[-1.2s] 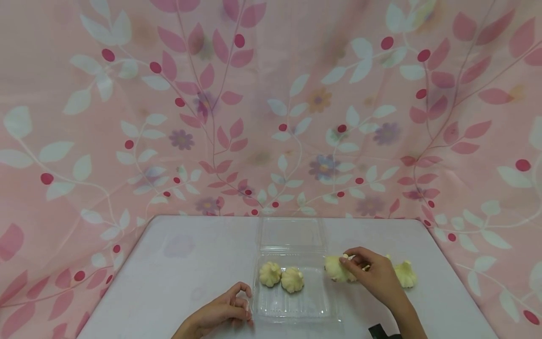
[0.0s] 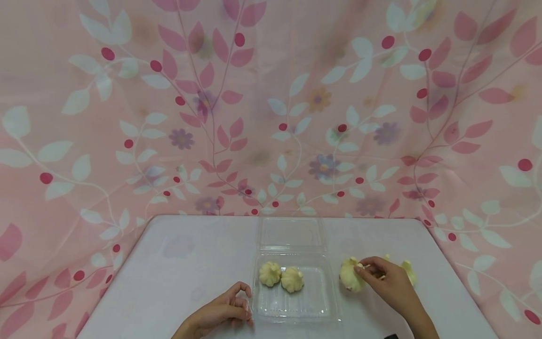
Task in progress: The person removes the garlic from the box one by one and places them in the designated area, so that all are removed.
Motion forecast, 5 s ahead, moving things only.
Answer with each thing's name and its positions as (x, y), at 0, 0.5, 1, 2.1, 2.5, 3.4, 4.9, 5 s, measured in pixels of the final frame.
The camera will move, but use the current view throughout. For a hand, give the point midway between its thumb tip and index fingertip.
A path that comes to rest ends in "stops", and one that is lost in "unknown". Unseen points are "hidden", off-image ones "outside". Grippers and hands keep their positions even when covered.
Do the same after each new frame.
garlic bulb: (351, 277) (353, 285) (356, 290) (358, 292) stops
right hand: (357, 270) (358, 274) (358, 278) (359, 278) (359, 274) (348, 268) (317, 268) (315, 268)

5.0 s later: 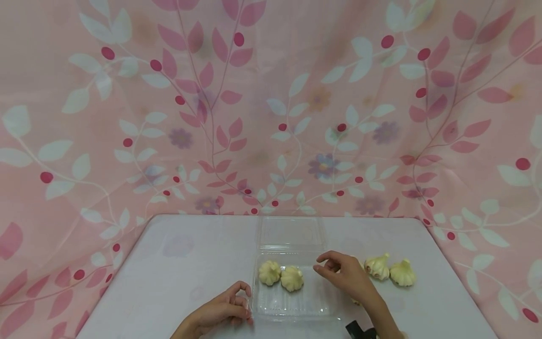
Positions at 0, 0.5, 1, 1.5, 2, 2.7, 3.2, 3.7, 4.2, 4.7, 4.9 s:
garlic bulb: (291, 279) (291, 279) (291, 279) (291, 279) (291, 279) (291, 278) (290, 280) (297, 287) (299, 286) (306, 281) (310, 278)
right hand: (315, 267) (307, 273) (303, 277) (301, 279) (298, 279) (296, 279) (296, 278) (297, 279) (301, 278) (310, 273) (314, 271)

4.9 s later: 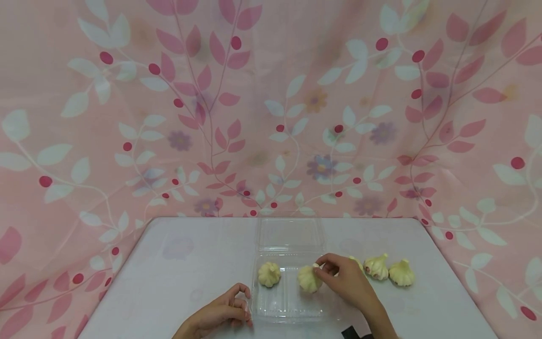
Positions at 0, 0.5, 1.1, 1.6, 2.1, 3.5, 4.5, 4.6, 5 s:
garlic bulb: (309, 279) (324, 274) (338, 270) (348, 270) (360, 270) (382, 280) (382, 288) stops
right hand: (313, 272) (327, 265) (343, 261) (355, 260) (367, 260) (389, 270) (388, 278) stops

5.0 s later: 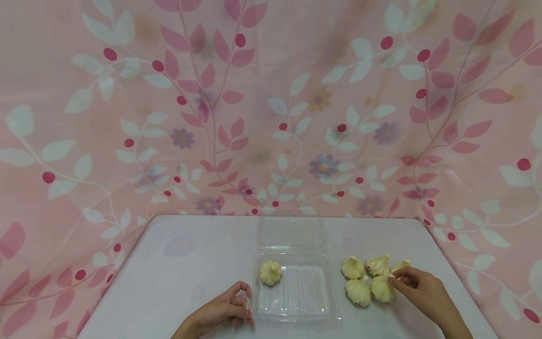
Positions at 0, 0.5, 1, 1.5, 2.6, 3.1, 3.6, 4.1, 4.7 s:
right hand: (390, 281) (388, 282) (386, 283) (387, 282) (382, 277) (370, 271) (358, 268) (343, 266) (330, 263)

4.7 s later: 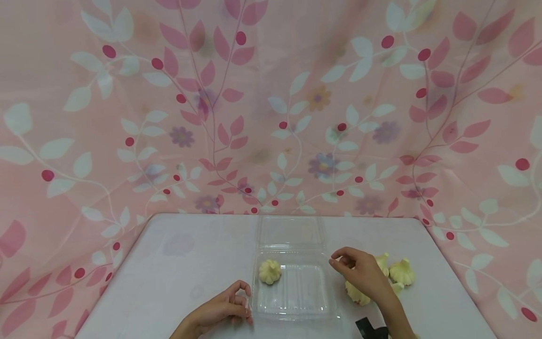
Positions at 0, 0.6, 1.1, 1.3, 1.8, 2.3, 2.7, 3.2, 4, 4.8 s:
right hand: (330, 262) (318, 264) (309, 265) (306, 265) (296, 265) (288, 266) (281, 268) (275, 269) stops

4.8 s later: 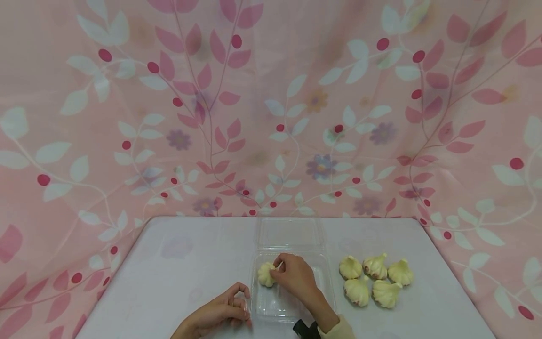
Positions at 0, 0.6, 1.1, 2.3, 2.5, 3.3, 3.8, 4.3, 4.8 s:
garlic bulb: (267, 274) (270, 274) (277, 270) (303, 265) (308, 264) (326, 262) (341, 262) (355, 264) (370, 265)
right hand: (271, 273) (275, 269) (281, 265) (306, 258) (311, 258) (331, 255) (347, 254) (362, 255) (378, 255)

